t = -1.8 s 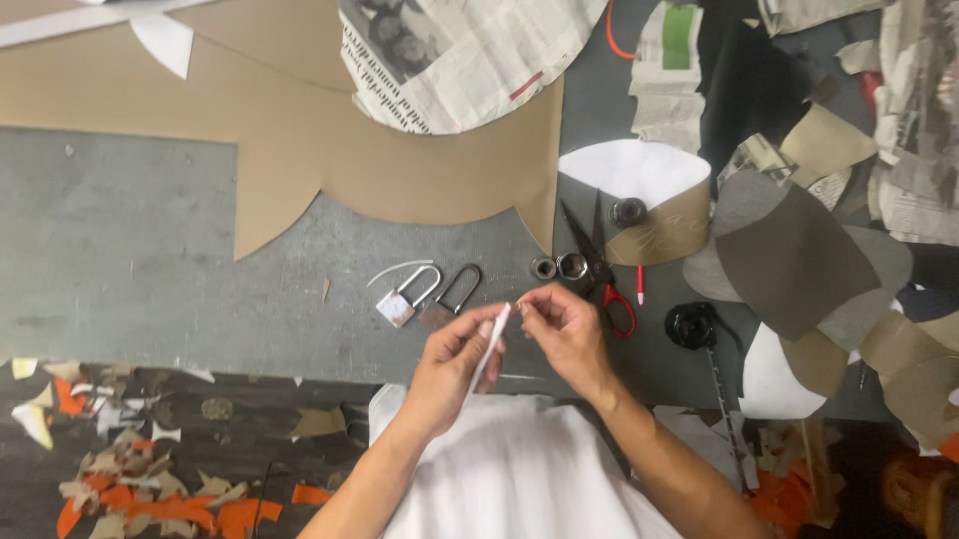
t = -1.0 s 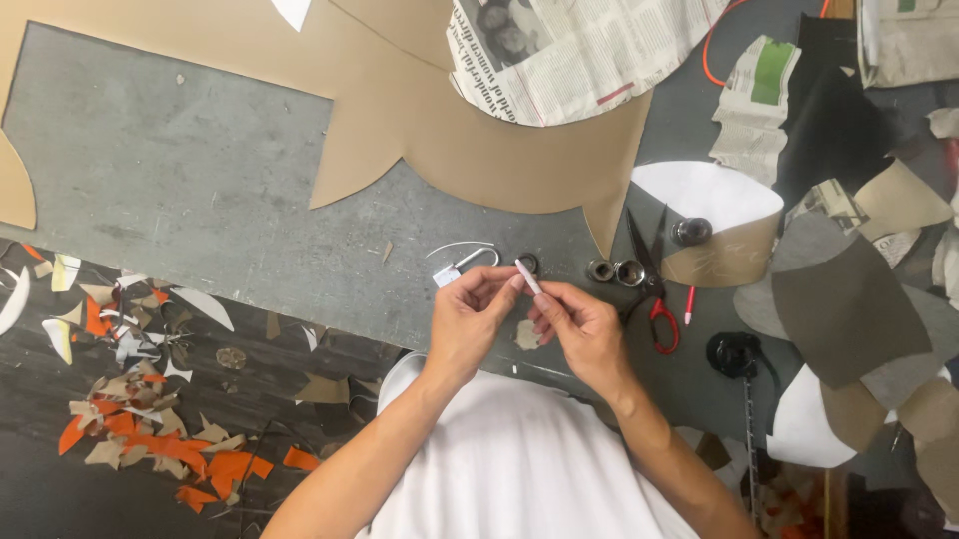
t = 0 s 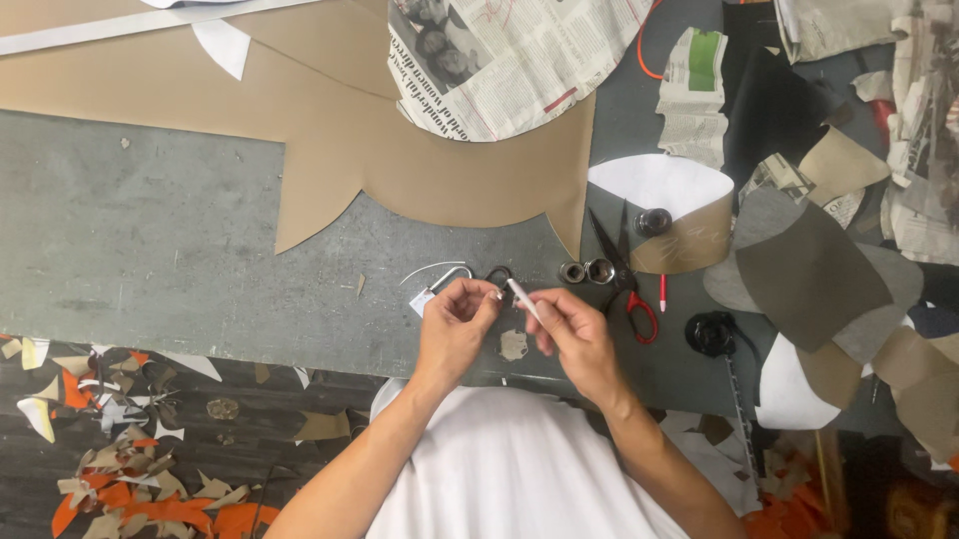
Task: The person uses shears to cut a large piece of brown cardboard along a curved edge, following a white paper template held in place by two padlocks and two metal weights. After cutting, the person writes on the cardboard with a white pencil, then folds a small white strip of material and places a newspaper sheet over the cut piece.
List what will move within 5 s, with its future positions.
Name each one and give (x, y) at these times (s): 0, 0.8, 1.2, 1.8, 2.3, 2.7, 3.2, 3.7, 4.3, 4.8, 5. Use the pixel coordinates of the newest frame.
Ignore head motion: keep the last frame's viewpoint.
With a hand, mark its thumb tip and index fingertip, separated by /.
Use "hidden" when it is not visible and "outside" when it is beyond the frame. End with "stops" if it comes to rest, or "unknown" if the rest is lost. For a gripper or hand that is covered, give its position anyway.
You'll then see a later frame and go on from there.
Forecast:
white marking pencil: (524, 299) (506, 302) (503, 307) (555, 325) (530, 320) (518, 305) (524, 303) (482, 336) (480, 353) stops
red and black shears: (625, 277) (625, 277) (625, 277) (625, 277) (625, 277) (625, 277) (625, 277) (625, 277) (657, 293) (539, 345) (530, 338)
left hand: (495, 296)/(496, 295) (492, 308)/(495, 297) (495, 309)/(496, 308) (483, 305)/(475, 307) (508, 311)/(511, 302) (507, 310)/(513, 302) (511, 314)/(509, 302) (482, 299)/(490, 290) (490, 312)/(502, 307) stops
right hand: (539, 307)/(526, 301) (518, 316)/(510, 299) (513, 322)/(508, 301) (555, 295)/(537, 297) (526, 313)/(520, 299) (525, 315)/(524, 300) (525, 314)/(528, 299) (627, 285)/(637, 274) (648, 291)/(659, 267) (533, 343)/(532, 351) (528, 340)/(525, 348)

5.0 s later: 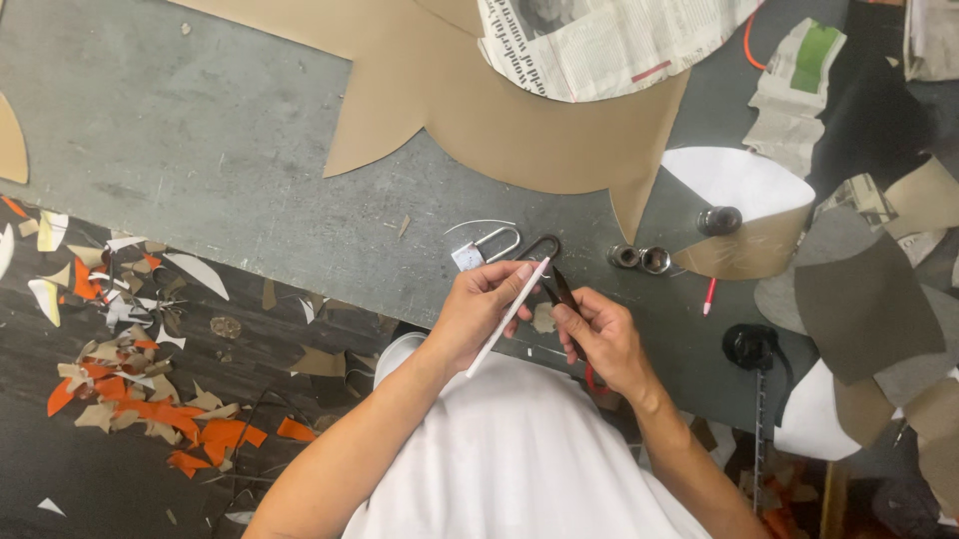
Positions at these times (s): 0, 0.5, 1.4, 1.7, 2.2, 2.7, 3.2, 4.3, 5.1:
white marking pencil: (508, 317) (505, 313) (499, 262) (496, 262) (509, 265) (512, 265) (524, 281) (498, 254) (465, 210)
red and black shears: (568, 307) (607, 296) hidden hidden (663, 334) stops
left hand: (526, 269)/(541, 271) (523, 271)/(534, 268) (483, 253)/(492, 247) (481, 253)/(490, 250) (493, 262)/(502, 250) (496, 261)/(506, 256) (501, 255)/(510, 252) (481, 218)/(489, 219) (451, 200)/(458, 203)
right hand: (559, 309)/(553, 317) (592, 295)/(594, 296) (500, 269)/(494, 260) (500, 271)/(492, 263) (509, 277)/(508, 261) (512, 277)/(510, 263) (515, 271)/(513, 257) (494, 238)/(492, 227) (464, 221)/(467, 207)

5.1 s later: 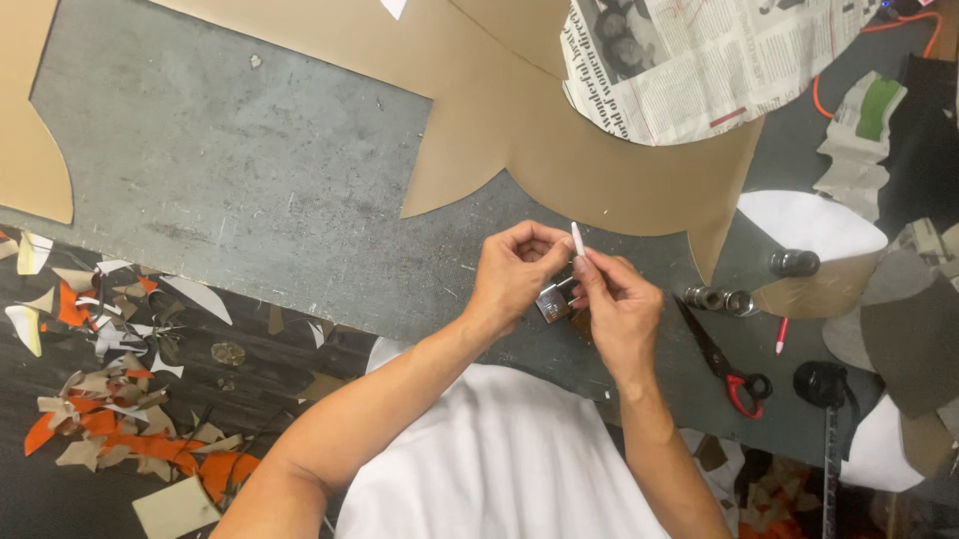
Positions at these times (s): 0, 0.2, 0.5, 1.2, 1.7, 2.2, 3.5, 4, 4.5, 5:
white marking pencil: (581, 252) (585, 251) (590, 276) (609, 277) (609, 274) (615, 272) (605, 272) (563, 266) (538, 277) (537, 269)
thin white paper strip: hidden hidden (573, 234) (575, 234) (562, 224) (552, 223) (577, 222) (538, 259) (520, 281) (514, 271)
left hand: (570, 241)/(572, 243) (570, 243)/(570, 246) (564, 241)/(564, 242) (546, 237)/(542, 236) (515, 229)/(512, 226) (490, 225)/(487, 224) (407, 235)/(405, 233) (540, 273)/(542, 230) (533, 271)/(532, 265) (521, 259)/(531, 246)
right hand: (582, 262)/(581, 248) (585, 258)/(580, 244) (592, 259)/(588, 243) (610, 255)/(606, 239) (615, 248)/(603, 238) (622, 238)/(610, 230) (614, 242)/(604, 233) (557, 272)/(555, 253) (540, 291)/(545, 281) (543, 283)/(545, 273)

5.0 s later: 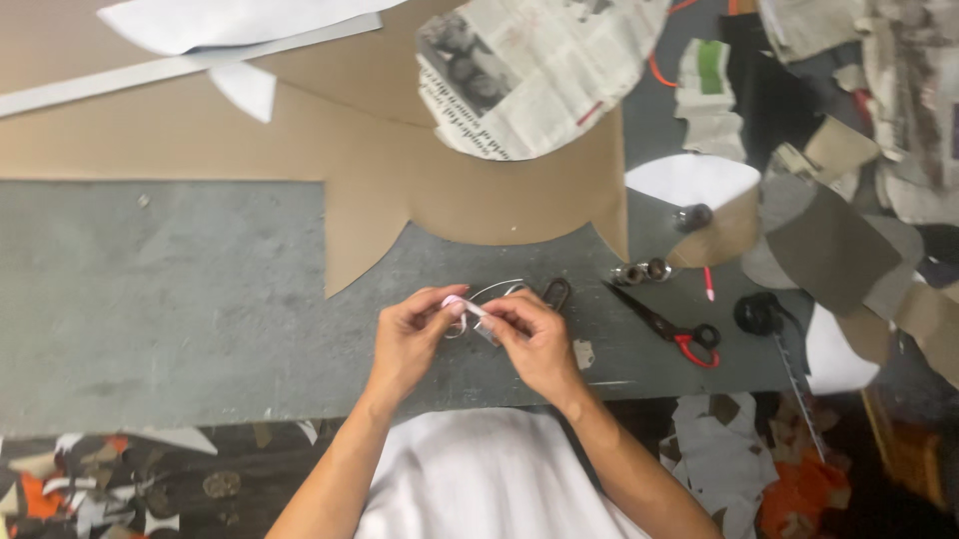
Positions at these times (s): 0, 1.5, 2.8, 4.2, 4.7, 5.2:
white marking pencil: (477, 310) (496, 319) (501, 389) (494, 383) (506, 365) (578, 331)
thin white paper strip: (457, 319) (431, 313) (461, 321) (443, 395) stops
left hand: (460, 306)/(465, 291) (456, 316)/(455, 311) (457, 322)/(462, 313) (467, 345)/(466, 334) (473, 318)/(473, 319) (475, 293)/(486, 305)
right hand: (486, 322)/(485, 311) (483, 331)/(478, 316) (478, 339)/(460, 354) (489, 339)/(473, 321) (508, 345)/(495, 337) (580, 323)/(565, 315)

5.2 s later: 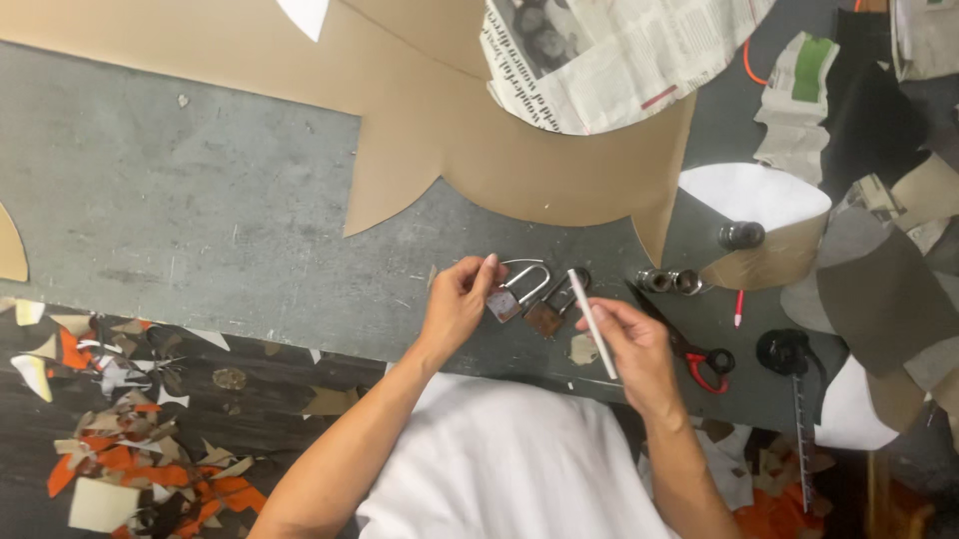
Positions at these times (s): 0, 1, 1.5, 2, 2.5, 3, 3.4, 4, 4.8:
white marking pencil: (592, 323) (735, 275) (748, 310) stops
red and black shears: (683, 344) (683, 344) (702, 337) (747, 352) outside (768, 288) (752, 256) (612, 229) (499, 183)
silver padlock: (512, 296) (612, 288) (641, 287) (669, 285) (695, 284) stops
rusty brown padlock: (553, 307) (633, 313) (677, 323) (705, 311) (694, 312) stops
round metal nut weight: (653, 280) (653, 280) (681, 247) (721, 247) (729, 249) stops
hexagonal metal nut weight: (686, 281) (686, 281) (686, 281) (756, 258) stops
small brown offcut: hidden hidden hidden hidden hidden (683, 227) (688, 246) (448, 333) hidden
left hand: (491, 260)/(502, 275) (655, 339)/(643, 270) (696, 345)/(704, 265) (724, 347)/(756, 263) (687, 249)/(695, 208) (669, 268)/(681, 251) (681, 279)/(686, 267) (461, 358)/(453, 348) (423, 228)/(404, 198)
right hand: (598, 312)/(584, 300) (718, 302)/(735, 273) (712, 369)/(734, 358) (766, 385)/(781, 388) outside (811, 343)/(777, 313) (800, 291)/(766, 270) (662, 264)/(641, 248) (524, 208)/(516, 196)

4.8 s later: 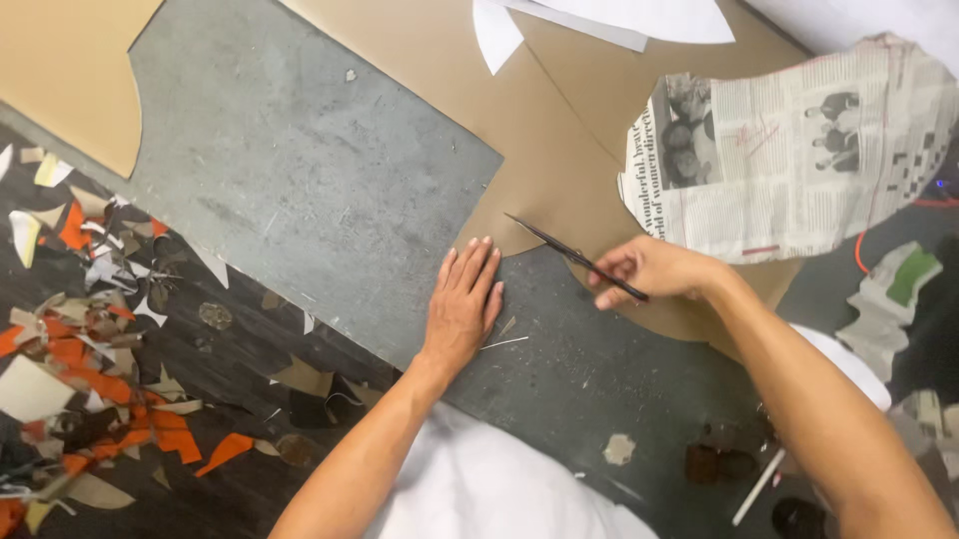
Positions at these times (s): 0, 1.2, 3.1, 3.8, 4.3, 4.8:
red and black shears: (578, 258) (673, 401) (686, 381) stops
large brown sheet: (554, 142) (554, 142) (428, 21) (450, 60) (466, 71) (536, 76)
large white-backed roll: (869, 22) (869, 22) (869, 22) (869, 22) outside outside
rounded newspaper template: (787, 150) (787, 150) (787, 150) (693, 194) (657, 182) (657, 182)
triangular brown offcut: (491, 237) (385, 228) hidden hidden hidden hidden
left hand: (500, 280)/(496, 245) (353, 263)/(365, 222) outside unknown
right hand: (601, 304)/(595, 283) (626, 417)/(665, 422) (608, 169)/(653, 193) (560, 205)/(598, 218) (538, 202)/(569, 205) (526, 254)/(551, 247)

